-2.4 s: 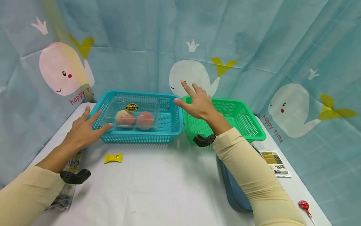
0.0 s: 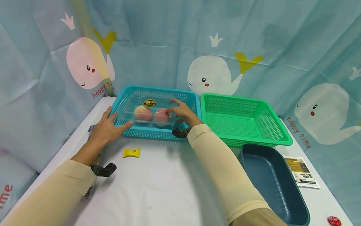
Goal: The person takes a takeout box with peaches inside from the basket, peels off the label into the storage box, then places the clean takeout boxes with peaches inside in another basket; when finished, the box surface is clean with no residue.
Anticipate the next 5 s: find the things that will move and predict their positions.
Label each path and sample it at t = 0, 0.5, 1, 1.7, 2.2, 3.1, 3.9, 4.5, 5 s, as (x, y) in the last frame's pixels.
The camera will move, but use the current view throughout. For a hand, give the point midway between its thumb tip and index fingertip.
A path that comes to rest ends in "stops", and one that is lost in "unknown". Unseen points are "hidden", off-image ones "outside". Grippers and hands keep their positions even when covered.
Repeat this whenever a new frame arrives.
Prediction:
clear plastic takeout box with two peaches: (151, 110) (153, 110) (156, 105) (165, 109) (173, 124) (185, 165) (191, 165) (193, 163) (193, 163)
black and gold label sticker: (150, 103) (151, 102) (158, 96) (167, 99) (175, 115) (186, 156) (192, 156) stops
right hand: (164, 104) (165, 102) (174, 98) (190, 103) (203, 119) (213, 160) (216, 160) (219, 158) (219, 158)

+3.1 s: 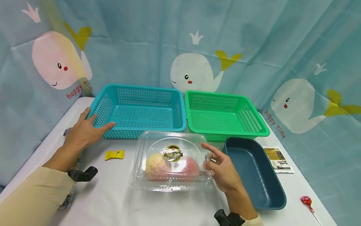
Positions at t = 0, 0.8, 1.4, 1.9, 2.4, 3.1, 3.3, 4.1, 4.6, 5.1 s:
clear plastic takeout box with two peaches: (172, 163) (178, 162) stops
black and gold label sticker: (173, 153) (178, 153) stops
right hand: (199, 155) (203, 156) (205, 153) (205, 153) (205, 153) (205, 154) (205, 154) (214, 140) (198, 128) (181, 135)

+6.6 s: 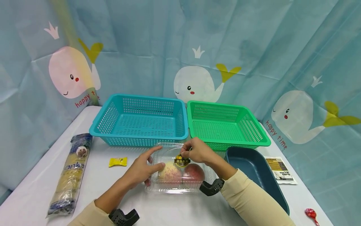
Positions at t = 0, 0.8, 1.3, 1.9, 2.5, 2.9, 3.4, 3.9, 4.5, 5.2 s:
black and gold label sticker: (182, 161) (190, 152) (212, 153) (238, 165) (241, 178) (240, 182) stops
right hand: (178, 157) (186, 148) (209, 148) (236, 161) (238, 174) (237, 177) (242, 163) (254, 140) (261, 128) (257, 136)

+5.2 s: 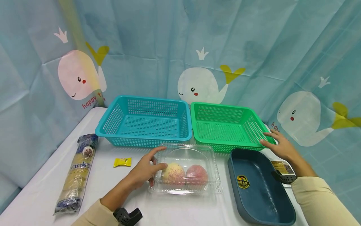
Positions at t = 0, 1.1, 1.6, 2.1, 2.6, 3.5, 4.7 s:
clear plastic takeout box with two peaches: (184, 169) (185, 176) (185, 177) (187, 176) (197, 165) (235, 120) (230, 129)
left hand: (163, 158) (162, 160) (162, 162) (160, 163) (164, 149) (208, 106) (214, 118)

